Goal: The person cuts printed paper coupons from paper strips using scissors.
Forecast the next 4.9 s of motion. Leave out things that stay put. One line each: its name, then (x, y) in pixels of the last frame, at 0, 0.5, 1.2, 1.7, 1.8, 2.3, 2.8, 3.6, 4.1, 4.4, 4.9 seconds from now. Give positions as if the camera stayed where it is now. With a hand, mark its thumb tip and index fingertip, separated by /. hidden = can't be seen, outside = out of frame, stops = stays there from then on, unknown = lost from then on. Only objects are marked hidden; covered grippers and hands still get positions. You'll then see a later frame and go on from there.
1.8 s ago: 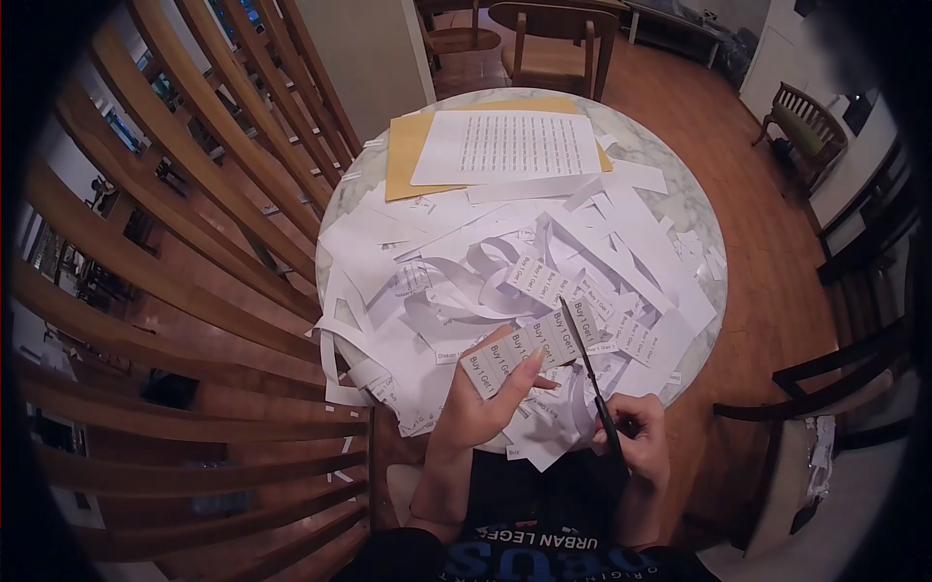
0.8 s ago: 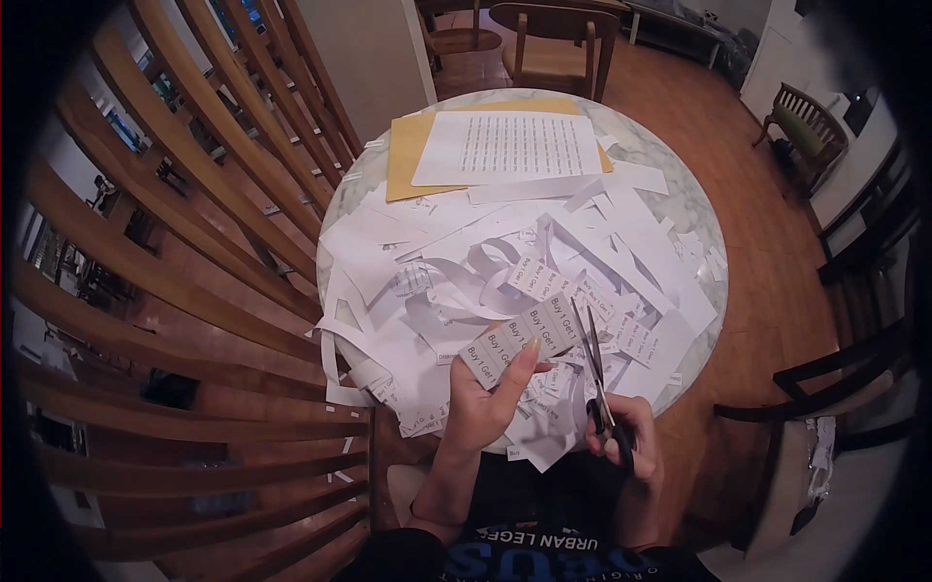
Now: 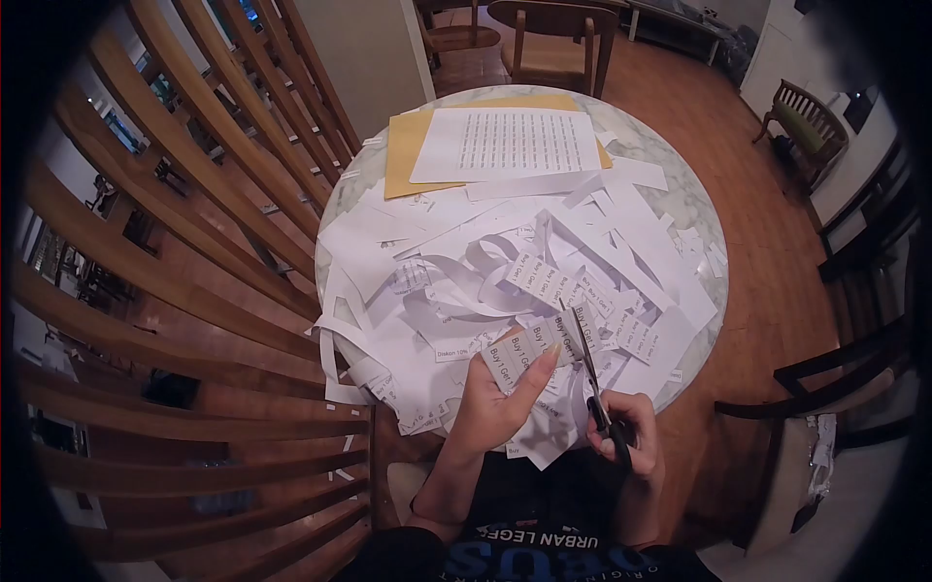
black-handled scissors: (594, 384) (592, 383) (589, 381) (603, 373) (607, 369) (600, 384) stops
short printed coupon strip: (536, 345) (534, 345) (530, 343) (546, 326) (546, 326) (541, 327) (538, 328) (553, 340) stops
left hand: (549, 352)/(554, 343) (549, 350)/(554, 341) (544, 346)/(548, 337) (526, 339)/(539, 325) unknown
right hand: (590, 443)/(599, 431) (589, 440)/(603, 430) (585, 431)/(602, 429) (592, 420)/(609, 424) (596, 414)/(611, 421) (599, 443)/(602, 430) (600, 450)/(603, 428) (597, 453)/(602, 432) (597, 451)/(603, 431) stops

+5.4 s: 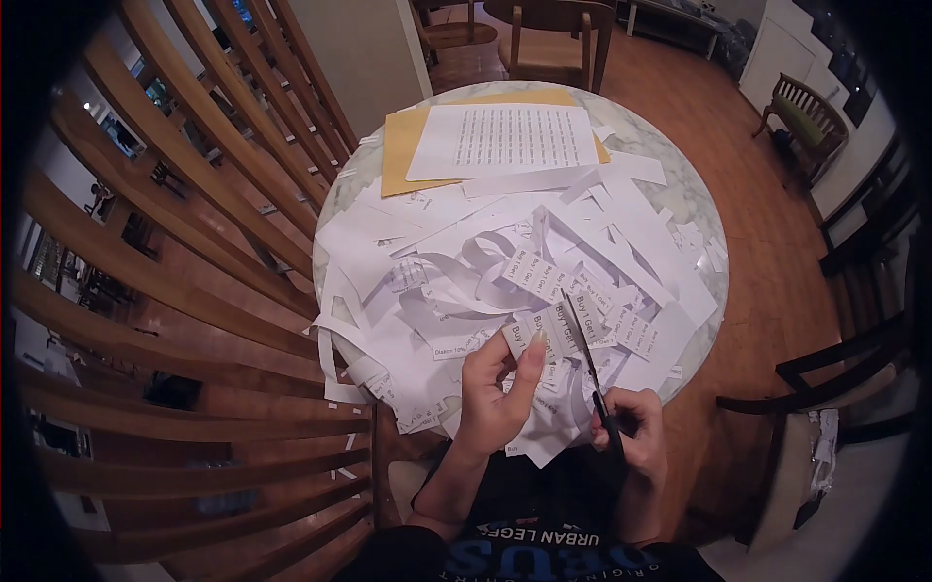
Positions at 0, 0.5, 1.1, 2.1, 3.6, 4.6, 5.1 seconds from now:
black-handled scissors: (594, 378) (597, 378) (599, 380) (589, 384) (585, 382) (582, 387) (579, 389)
short printed coupon strip: (550, 330) (549, 330) (534, 325) (551, 334) (546, 330) (524, 327) (549, 344)
left hand: (539, 343)/(548, 328) (539, 340)/(549, 325) (522, 329)/(535, 328) (545, 340)/(553, 338) (536, 334)/(545, 340) (500, 329)/(503, 341) (532, 339)/(528, 354)
right hand: (585, 434)/(606, 425) (588, 426)/(608, 425) (603, 441)/(607, 426) (587, 446)/(607, 431) (580, 433)/(604, 429) (582, 450)/(596, 432) (578, 453)/(605, 434)

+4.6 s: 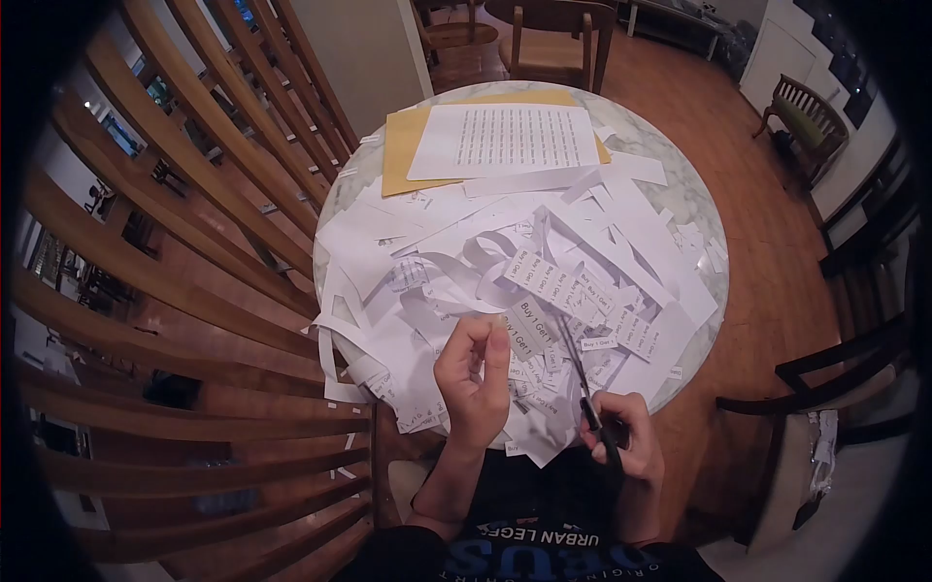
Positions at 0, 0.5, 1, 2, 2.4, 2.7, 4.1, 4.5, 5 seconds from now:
black-handled scissors: (582, 387) (580, 389) (581, 389) (580, 390) (580, 388) (579, 388) (587, 381) (634, 358) (659, 363)
short printed coupon strip: (526, 327) (550, 344) (553, 344) (550, 346) (549, 344) (544, 343) (538, 327) hidden hidden
long printed coupon strip: (581, 298) (581, 298) (581, 298) (581, 298) (581, 298) (581, 298) (581, 298) (581, 298) (607, 295)
left hand: (502, 329)/(504, 340) (534, 339)/(529, 354) (533, 338)/(530, 355) (534, 336)/(531, 353) (533, 336)/(528, 351) (527, 335)/(526, 350) (523, 314)/(524, 331) (504, 316)/(503, 306) (539, 288)/(568, 256)
right hand: (583, 450)/(596, 432) (579, 453)/(606, 434) (581, 455)/(596, 432) (585, 454)/(597, 433) (578, 443)/(612, 432) (576, 441)/(611, 429) (578, 416)/(607, 423) (617, 401)/(625, 409) (643, 407)/(651, 415)

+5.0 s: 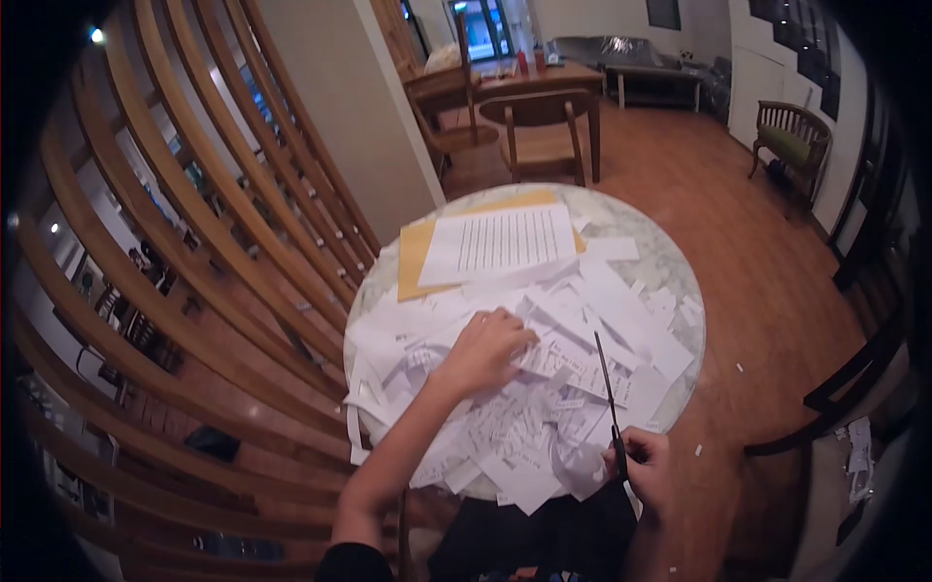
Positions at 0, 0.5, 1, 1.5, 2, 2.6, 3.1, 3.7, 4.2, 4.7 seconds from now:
black-handled scissors: (613, 412) (621, 412) (627, 399) (701, 403) (685, 388) (557, 412) (544, 420) (541, 426) stops
long printed coupon strip: (569, 364) (539, 323) (480, 304) (532, 436) (508, 401) (437, 411) (431, 416) (442, 424) stops
left hand: (514, 365)/(534, 337) (460, 325)/(465, 321) (408, 337)/(408, 325) (480, 493)/(482, 434) (584, 391)/(590, 392) (475, 382)/(481, 386) (471, 381)/(467, 375) (489, 385)/(490, 388) (488, 395)/(486, 403) (492, 392)/(491, 404)
right hand: (601, 450)/(611, 457) (609, 448)/(617, 457) (605, 437)/(607, 442) (620, 413)/(658, 390) (596, 399)/(634, 374) (546, 460)/(546, 442) (541, 467)/(545, 461) (540, 470)/(546, 461) stops

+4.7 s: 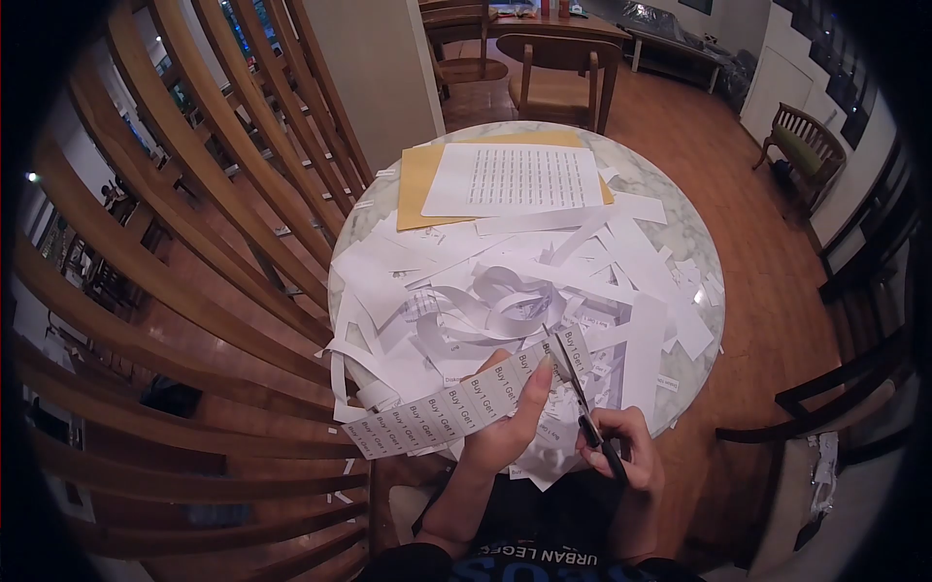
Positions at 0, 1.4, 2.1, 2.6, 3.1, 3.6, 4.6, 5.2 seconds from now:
black-handled scissors: (581, 403) (581, 399) (581, 397) (595, 389) (605, 393) (596, 396) stops
long printed coupon strip: (473, 399) (471, 401) (473, 393) (481, 374) (460, 379) (482, 393) stops
left hand: (545, 362)/(539, 375) (539, 355)/(537, 359) (534, 361)/(532, 364) (523, 357)/(524, 349) (505, 350)/(502, 340) (541, 362)/(539, 354) stops
right hand: (583, 457)/(587, 446) (581, 447)/(591, 443) (580, 444)/(595, 444) (588, 433)/(600, 437) (599, 446)/(602, 436) (592, 449)/(595, 442) (593, 445)/(600, 440) (588, 441)/(601, 440)

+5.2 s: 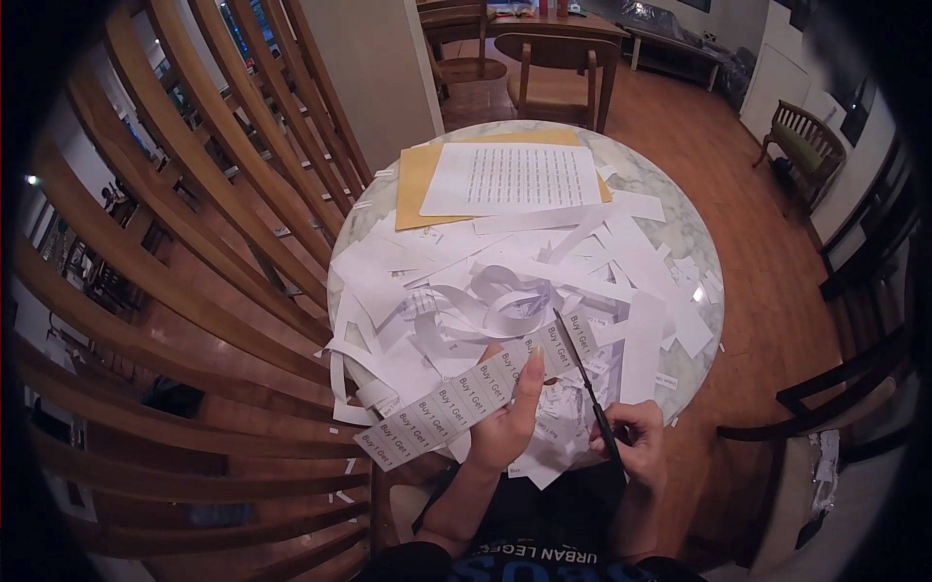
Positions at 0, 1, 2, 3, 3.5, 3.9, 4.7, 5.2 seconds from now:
black-handled scissors: (591, 393) (581, 401) (579, 400) (578, 400) (577, 400) (583, 395) (698, 387) (703, 394)
long printed coupon strip: (478, 391) (481, 403) (482, 403) (476, 403) (465, 412) (458, 419) (542, 416) (543, 414)
left hand: (539, 359)/(534, 354) (542, 357)/(542, 362) (538, 355)/(539, 364) (524, 354)/(535, 368) (521, 355)/(534, 363) (489, 369)/(542, 344) (610, 391)/(597, 403) (608, 391)/(590, 402)
right hand: (585, 440)/(599, 438) (583, 457)/(592, 444) (581, 453)/(593, 441) (583, 447)/(599, 445) (583, 442)/(594, 441) (584, 445)/(599, 440) (628, 415)/(647, 390) (627, 412)/(649, 398)

